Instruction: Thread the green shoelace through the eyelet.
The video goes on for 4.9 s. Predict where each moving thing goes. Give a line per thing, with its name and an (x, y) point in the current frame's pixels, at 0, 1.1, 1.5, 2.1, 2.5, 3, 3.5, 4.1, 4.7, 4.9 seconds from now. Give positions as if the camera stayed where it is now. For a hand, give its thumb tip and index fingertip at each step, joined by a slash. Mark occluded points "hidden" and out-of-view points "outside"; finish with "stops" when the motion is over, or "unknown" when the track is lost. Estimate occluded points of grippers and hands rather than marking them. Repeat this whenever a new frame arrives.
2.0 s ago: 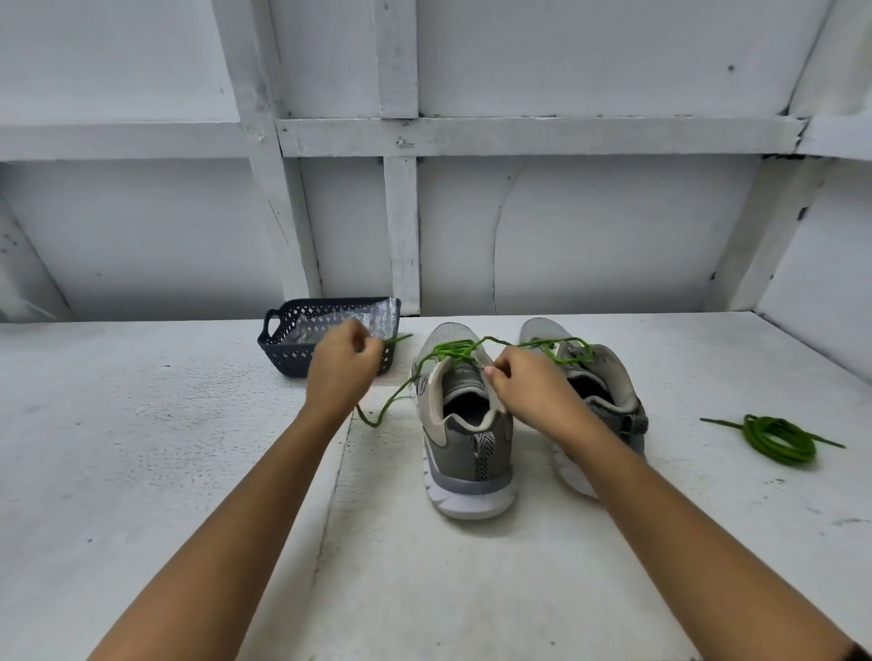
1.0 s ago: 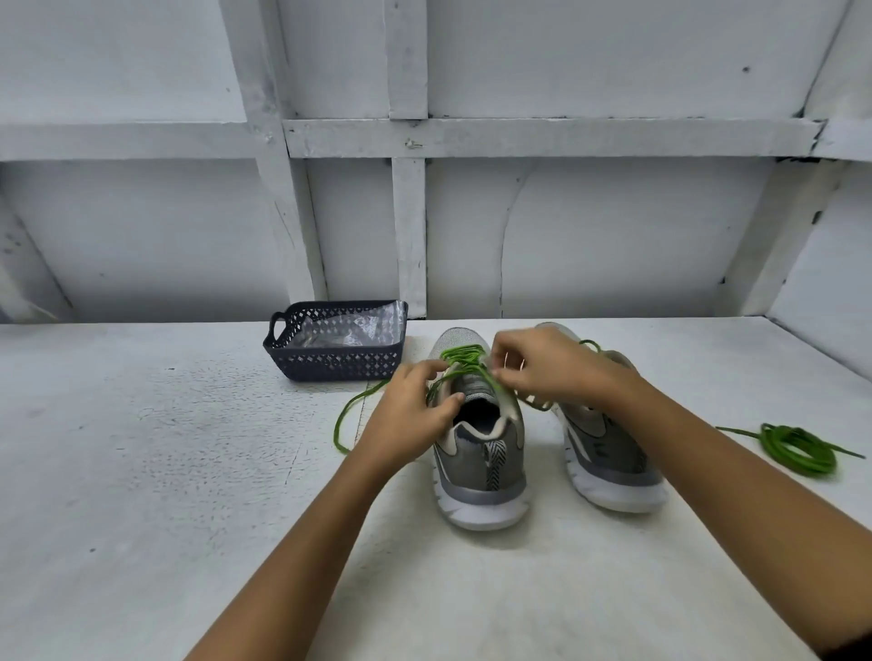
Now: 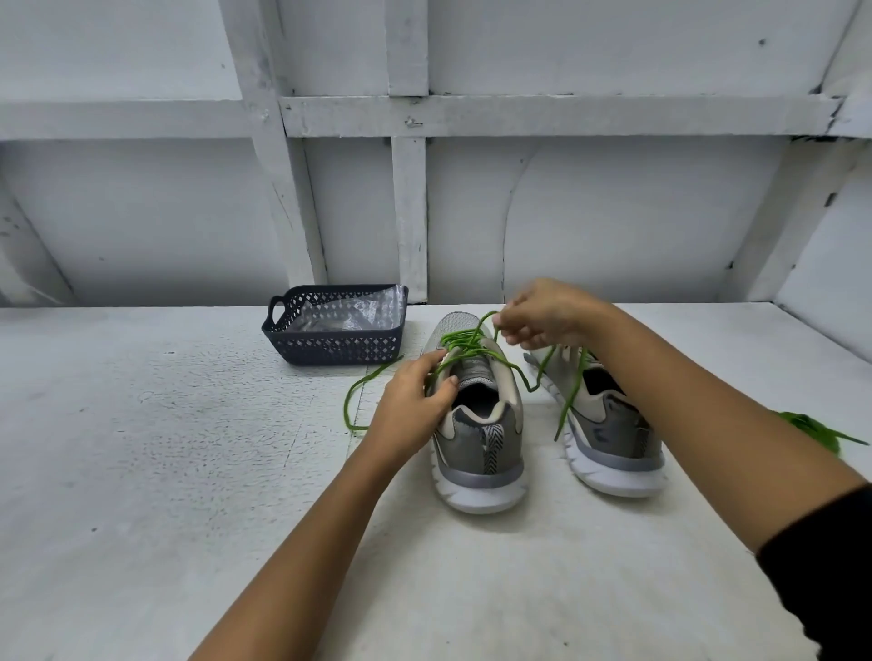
left hand: (454, 373)/(449, 344) (456, 374)/(455, 347) (455, 374)/(456, 348) (453, 374)/(452, 350) (454, 374)/(452, 348) (440, 344)/(455, 346) (448, 303)/(451, 315) (450, 350)/(455, 352) (447, 346)/(452, 354) (392, 296)/(400, 300)
right hand: (491, 321)/(498, 330) (520, 275)/(520, 305) (551, 262)/(541, 278) (535, 261)/(533, 283) (521, 295)/(521, 313) (495, 356)/(513, 354) (499, 360)/(505, 379) (498, 358)/(502, 371) stops

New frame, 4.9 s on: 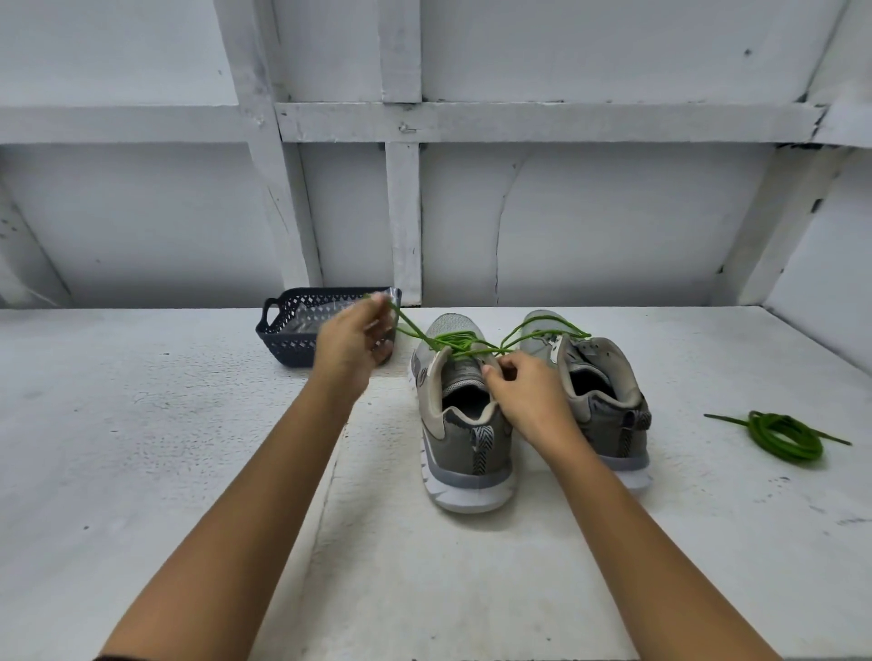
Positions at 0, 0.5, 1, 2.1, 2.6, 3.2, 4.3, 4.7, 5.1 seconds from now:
left hand: (383, 299)/(391, 302) (426, 329)/(428, 337) (439, 349)/(441, 357) (396, 344)/(388, 348) (438, 335)/(434, 339) (447, 375)/(443, 346) stops
right hand: (488, 359)/(490, 368) (490, 361)/(490, 370) (488, 360)/(490, 366) (492, 331)/(485, 321) (478, 324)/(488, 339) (474, 340)/(475, 346) (469, 338)/(482, 347) (464, 325)/(478, 339) (498, 252)/(505, 278)

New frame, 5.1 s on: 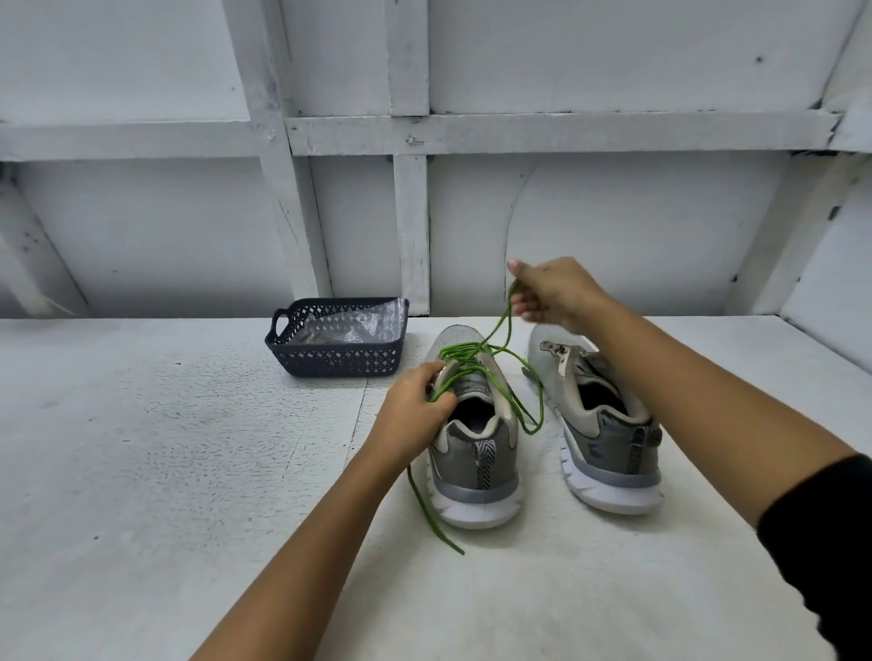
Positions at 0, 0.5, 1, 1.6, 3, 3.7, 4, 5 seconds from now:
left hand: (448, 392)/(453, 362) (450, 391)/(456, 363) (449, 391)/(456, 363) (449, 389)/(454, 361) (444, 308)/(440, 305) (443, 334)/(439, 358) (398, 304)/(402, 316) (448, 352)/(444, 366)
right hand: (505, 264)/(512, 290) (525, 276)/(520, 288) (490, 342)/(496, 356) (496, 333)/(495, 356) (496, 356)/(495, 374) stops

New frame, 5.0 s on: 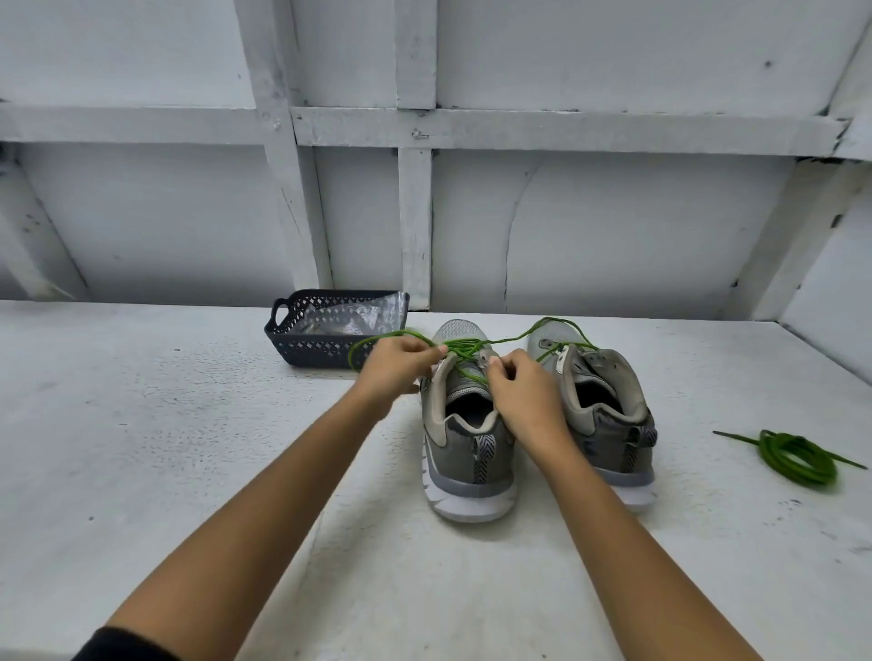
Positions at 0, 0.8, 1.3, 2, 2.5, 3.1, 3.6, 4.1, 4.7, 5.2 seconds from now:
left hand: (446, 346)/(442, 360) (380, 323)/(379, 344) (431, 354)/(442, 334) (453, 370)/(448, 348) (454, 380)/(450, 354) stops
right hand: (492, 353)/(495, 374) (487, 345)/(491, 368) (483, 348)/(475, 337) (483, 360)/(485, 365) (477, 346)/(484, 359) (474, 336)/(487, 356) (479, 344)/(488, 353) (487, 325)/(492, 340) (537, 265)/(523, 285) (511, 308)/(504, 317)

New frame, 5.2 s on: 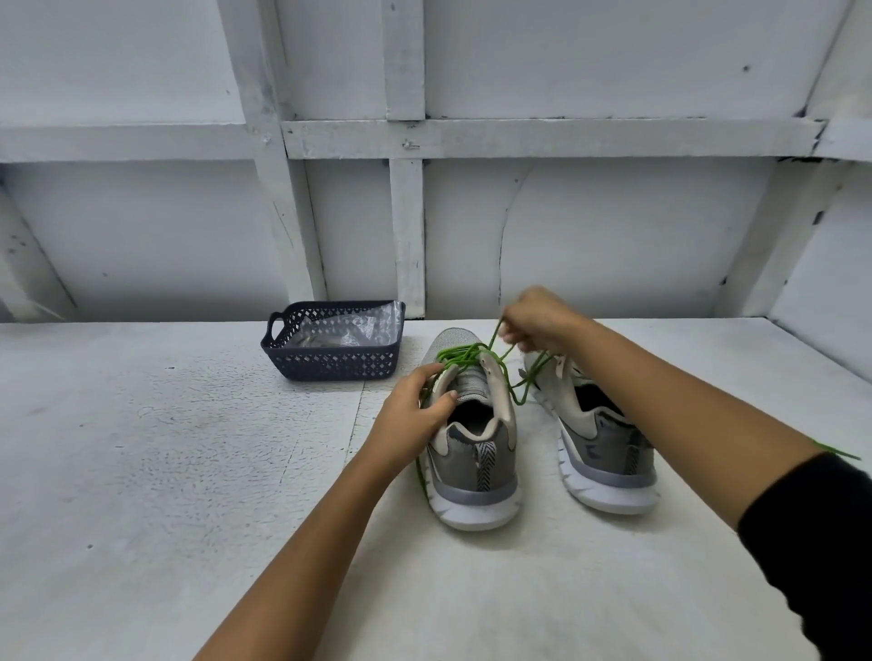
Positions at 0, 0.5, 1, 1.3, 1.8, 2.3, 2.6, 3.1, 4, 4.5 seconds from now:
left hand: (455, 389)/(447, 361) (453, 389)/(446, 362) (454, 388)/(447, 362) (453, 388)/(448, 363) (442, 361)/(446, 376) (444, 339)/(443, 360) (447, 318)/(446, 326) (447, 359)/(446, 367) (406, 307)/(416, 325) (376, 283)/(386, 296)
right hand: (508, 314)/(502, 324) (501, 312)/(503, 330) (489, 343)/(496, 353) (541, 271)/(527, 292) (484, 362)/(497, 361) (490, 367)/(492, 379) (492, 367)/(494, 377) (491, 369)/(493, 381) stops

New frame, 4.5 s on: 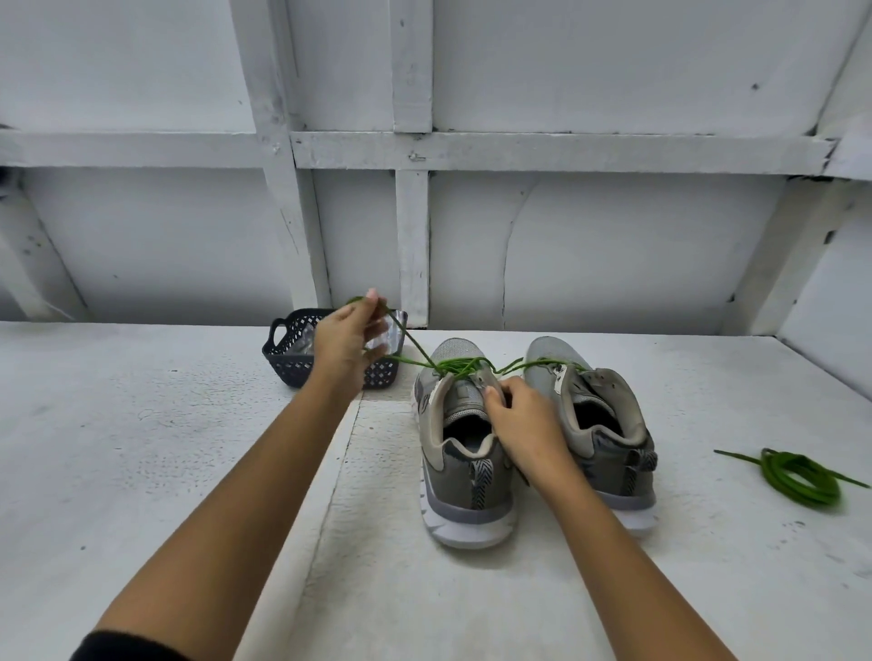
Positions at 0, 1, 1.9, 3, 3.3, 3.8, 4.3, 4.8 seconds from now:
left hand: (377, 293)/(386, 306) (429, 347)/(430, 362) (420, 373)/(418, 357) (452, 387)/(445, 366) (450, 387)/(445, 368) (448, 387)/(439, 360) (446, 390)/(447, 371) (447, 391)/(450, 375)
right hand: (490, 382)/(491, 398) (489, 383)/(491, 395) (495, 353)/(482, 342) (490, 353)/(487, 367) (480, 368)/(480, 375) (474, 351)/(487, 368) (478, 359)/(490, 372) (468, 342)/(483, 359)

